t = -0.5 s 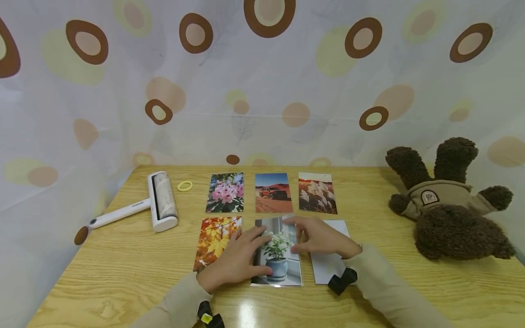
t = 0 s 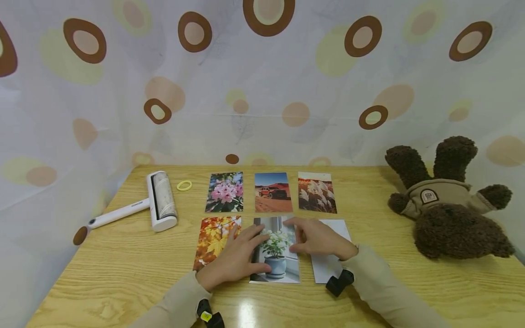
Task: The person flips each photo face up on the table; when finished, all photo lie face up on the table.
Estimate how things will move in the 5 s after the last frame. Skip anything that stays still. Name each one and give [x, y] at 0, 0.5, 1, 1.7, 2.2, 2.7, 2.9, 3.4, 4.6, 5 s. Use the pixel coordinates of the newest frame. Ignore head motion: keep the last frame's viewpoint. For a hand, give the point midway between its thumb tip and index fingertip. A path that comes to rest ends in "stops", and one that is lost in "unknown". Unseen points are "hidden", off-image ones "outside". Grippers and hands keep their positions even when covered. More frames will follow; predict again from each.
left hand: [277, 247] [277, 246] [297, 245] [319, 259] [319, 260] [317, 246] [317, 245] [321, 236] [333, 237] [335, 238]
right hand: [291, 234] [298, 229] [329, 225] [333, 236] [334, 237] [335, 237] [333, 234] [335, 231] [335, 221] [334, 220]

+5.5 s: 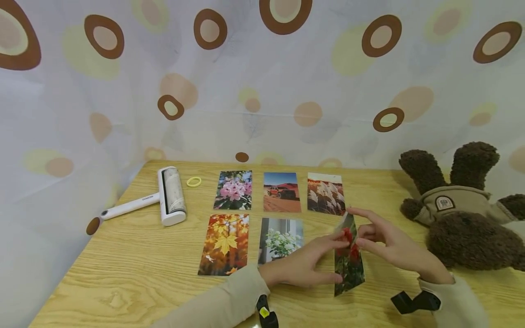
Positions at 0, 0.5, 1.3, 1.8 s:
red flower photo with white back: [348, 253] [345, 254] [338, 252] [337, 252]
left hand: [348, 254] [345, 257] [337, 261] [337, 261]
right hand: [354, 220] [359, 229] [349, 233] [347, 235]

